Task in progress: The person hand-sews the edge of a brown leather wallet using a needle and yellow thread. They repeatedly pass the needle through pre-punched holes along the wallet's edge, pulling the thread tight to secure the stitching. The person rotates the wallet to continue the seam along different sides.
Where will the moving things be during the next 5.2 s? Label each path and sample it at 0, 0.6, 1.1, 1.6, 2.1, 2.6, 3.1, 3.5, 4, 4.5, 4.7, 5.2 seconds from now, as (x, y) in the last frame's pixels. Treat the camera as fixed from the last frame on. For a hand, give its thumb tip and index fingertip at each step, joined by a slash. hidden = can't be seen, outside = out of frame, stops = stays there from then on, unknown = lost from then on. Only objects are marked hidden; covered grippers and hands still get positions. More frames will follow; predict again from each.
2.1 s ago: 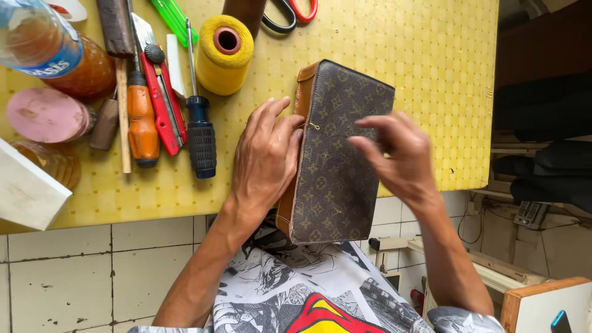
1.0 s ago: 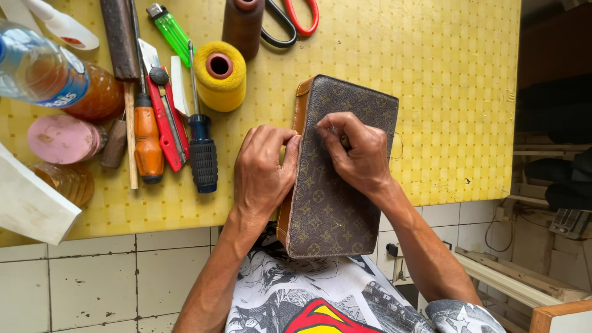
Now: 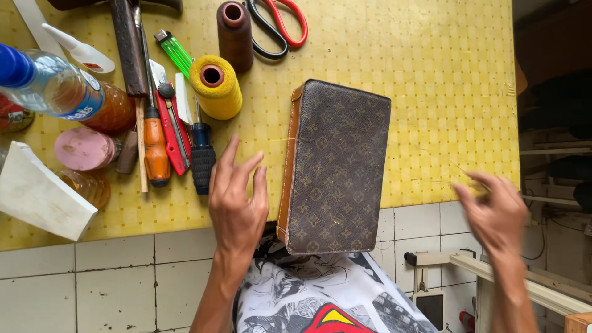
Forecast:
brown monogram leather wallet: (334, 167) (334, 167) (330, 164) (330, 161) (316, 169) (376, 187) (387, 185) (374, 185) (355, 184) (353, 186) stops
sewing needle awl with wooden handle: (479, 190) (473, 194) (318, 144) (318, 140) (343, 160) (431, 164) (442, 160) (429, 160) (408, 156) (409, 161) stops
strand of yellow thread: (280, 140) (280, 140) (280, 140) (280, 140) (300, 154) (375, 163) (387, 160) (372, 158) (353, 153) (348, 159) (346, 159) (339, 159)
left hand: (260, 169)/(259, 155) (219, 231)/(226, 204) (279, 149)/(282, 123) (287, 144)/(292, 119) (303, 164)/(302, 132) (390, 171)/(389, 143) (406, 166)/(409, 145) (393, 164)/(395, 143) (373, 160)/(376, 146) (373, 165)/(376, 152) (370, 165)/(373, 150) (366, 163)/(370, 150)
right hand: (456, 185)/(468, 175) (457, 193)/(459, 170) (317, 152)/(311, 140) (318, 147)/(311, 137) (340, 167)/(328, 151) (418, 172)/(410, 161) (424, 169)/(423, 161) (411, 164)/(411, 160) (394, 162)/(392, 157) (395, 168)/(396, 164) (392, 167)/(394, 162) (387, 162)/(389, 161)

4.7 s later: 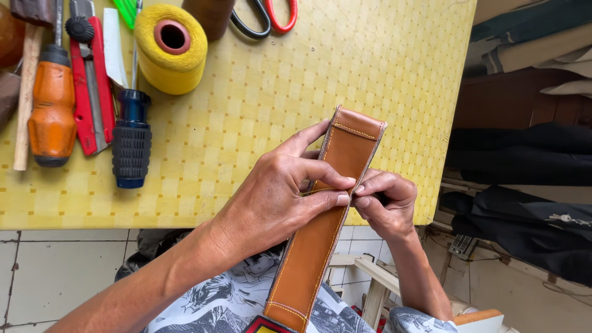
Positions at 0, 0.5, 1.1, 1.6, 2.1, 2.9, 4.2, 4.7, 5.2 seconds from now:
brown monogram leather wallet: (324, 220) (323, 217) (328, 217) (329, 219) (318, 217) (320, 223) (305, 212) stops
sewing needle awl with wooden handle: (372, 195) (372, 197) (374, 196) (379, 199) (368, 189) (371, 198) (300, 187) (296, 187) (291, 183)
strand of yellow thread: (326, 190) (318, 188) (327, 189) (330, 192) (315, 185) (320, 191) (260, 187) (269, 184) (268, 181)
left hand: (348, 201)/(355, 186) (345, 198)/(352, 185) (345, 198)/(352, 183) (350, 203)/(357, 186) (338, 195)/(342, 183) (340, 202)/(343, 188) (228, 189)/(238, 191) (261, 184)/(268, 179) (261, 189)/(266, 179)
right hand: (358, 199)/(360, 194) (355, 193)/(357, 192) (361, 197)/(362, 196) (365, 199)/(367, 195) (355, 192)/(357, 191) (355, 201)/(358, 196) (289, 188)/(288, 183) (288, 191)/(292, 185) (285, 186)/(289, 179)

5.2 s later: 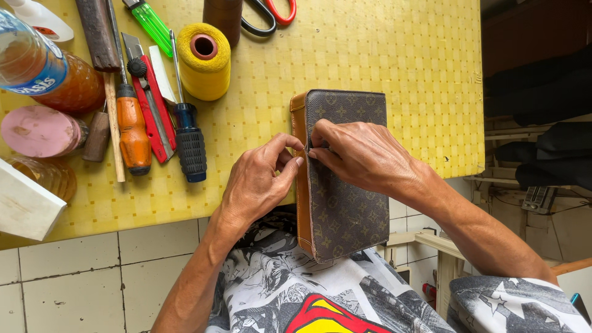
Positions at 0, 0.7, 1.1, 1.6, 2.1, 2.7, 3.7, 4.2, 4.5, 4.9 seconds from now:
sewing needle awl with wooden handle: (324, 148) (330, 148) (349, 139) (353, 155) (345, 162) (345, 161) (531, 276) (340, 157) (341, 152) (340, 143)
strand of yellow thread: (303, 151) (304, 150) (320, 141) (317, 145) (314, 146) (314, 147) (313, 145) stops
left hand: (299, 159)/(302, 150) (296, 152)/(303, 150) (300, 147)/(307, 145) (290, 141)/(297, 138) (289, 141)/(297, 138) (290, 141)/(298, 136) (283, 147)/(287, 156) (291, 141)/(294, 153) (281, 135)/(288, 148) (265, 133)/(272, 147)
right hand: (319, 152)/(321, 145) (315, 151)/(332, 143) (335, 136)/(338, 144) (349, 154)/(345, 152) (337, 162)/(337, 159) (332, 157)/(334, 155) (542, 131)/(540, 133) (321, 158)/(326, 147) (333, 157)/(337, 155) (323, 152)/(326, 137)

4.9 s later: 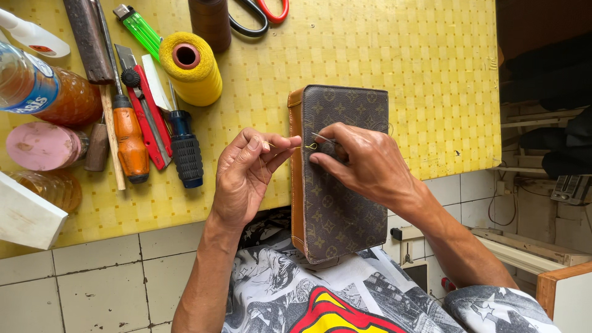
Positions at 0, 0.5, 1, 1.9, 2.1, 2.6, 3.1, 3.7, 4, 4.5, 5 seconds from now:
sewing needle awl with wooden handle: (334, 145) (330, 150) (327, 146) (539, 183) (528, 190) (390, 160) (323, 149) (335, 152) (343, 144) (337, 151) (390, 150)
strand of yellow thread: (302, 146) (297, 149) (306, 144) (307, 147) (308, 148) (310, 146) (302, 146) (304, 147) (299, 146) (297, 136) (290, 140)
left hand: (255, 139)/(263, 152) (275, 144)/(282, 150) (292, 152)/(298, 136) (296, 156)/(297, 142) (297, 157)/(297, 142) (297, 155)/(297, 140) (292, 153)/(293, 140) (296, 153)/(298, 140) (295, 149)/(289, 152) (289, 142)/(285, 158) (277, 157)/(269, 145)
right hand: (317, 154)/(320, 139) (328, 155)/(330, 152) (315, 150)/(316, 144) (510, 184)/(542, 184) (527, 186)/(512, 197) (359, 166)/(364, 150) (314, 155)/(321, 149) (332, 149)/(330, 149) (317, 143)/(322, 139) (313, 141)/(317, 142) (366, 151)/(374, 131)

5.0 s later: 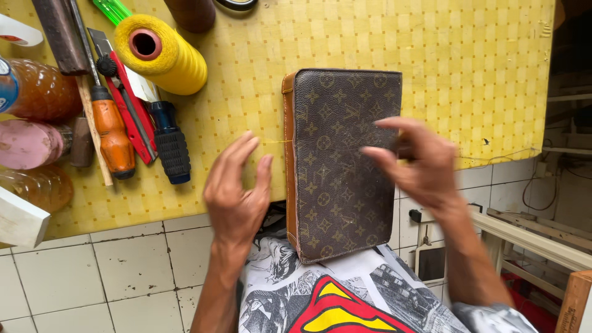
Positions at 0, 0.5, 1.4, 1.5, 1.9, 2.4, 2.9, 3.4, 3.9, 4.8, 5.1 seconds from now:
brown monogram leather wallet: (341, 164) (341, 164) (338, 161) (338, 161) (335, 164) (341, 189) (365, 198) (315, 231) (352, 225) (317, 221) (319, 222)
sewing needle awl with wooden handle: (400, 146) (521, 154) (317, 142) (316, 143) (316, 143) (387, 167) (391, 202) (368, 223) (412, 203) (384, 189) (385, 191)
strand of yellow thread: (278, 142) (278, 142) (278, 142) (278, 142) (278, 140) (316, 168) (332, 192) (280, 249) (359, 229) (303, 222) (299, 225)
left hand: (266, 156)/(257, 142) (267, 175)/(265, 146) (286, 152)/(289, 122) (287, 152)/(290, 122) (292, 154)/(294, 124) (342, 175)/(338, 142) (353, 207)/(357, 175) (311, 238)/(307, 196) (374, 232)/(375, 202) (326, 215)/(330, 190) (331, 218)/(335, 194)
right hand: (372, 146)/(381, 123) (505, 152)/(506, 133) (327, 151)/(314, 140) (326, 151)/(312, 139) (326, 154)/(310, 139) (395, 174)/(377, 167) (400, 202)/(386, 198) (372, 228)/(359, 222) (415, 210)/(402, 205) (369, 194)/(360, 192) (370, 193)/(365, 193)

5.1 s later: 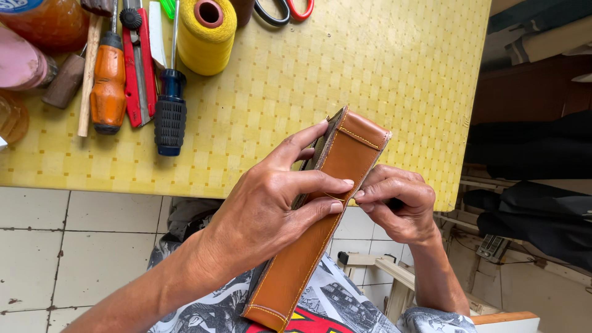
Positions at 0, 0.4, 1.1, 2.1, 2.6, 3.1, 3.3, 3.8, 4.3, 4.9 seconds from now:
brown monogram leather wallet: (314, 217) (305, 216) (322, 222) (310, 217) (321, 216) (337, 219) (334, 218) (316, 209) (297, 206) (269, 196)
sewing needle awl with wooden handle: (376, 200) (368, 195) (386, 207) (372, 202) (382, 199) (390, 204) (384, 203) (371, 191) (359, 186) (330, 176)
strand of yellow thread: (334, 197) (325, 192) (346, 203) (332, 193) (343, 193) (363, 199) (362, 198) (345, 186) (322, 176) (288, 161)
left hand: (342, 207)/(351, 186) (331, 202)/(342, 185) (353, 212)/(362, 200) (341, 206)/(347, 195) (350, 205)/(356, 186) (364, 207)/(369, 193) (358, 205)/(365, 192) (337, 190)/(348, 179) (325, 180)/(332, 169) (292, 173)/(303, 148)
right hand: (362, 200)/(358, 199) (356, 198)/(354, 195) (373, 207)/(373, 208) (367, 203)/(365, 201) (370, 200)/(372, 200) (382, 206)/(380, 203) (384, 206)/(375, 204) (362, 195)/(360, 190) (344, 194)/(344, 181) (317, 179)/(321, 169)

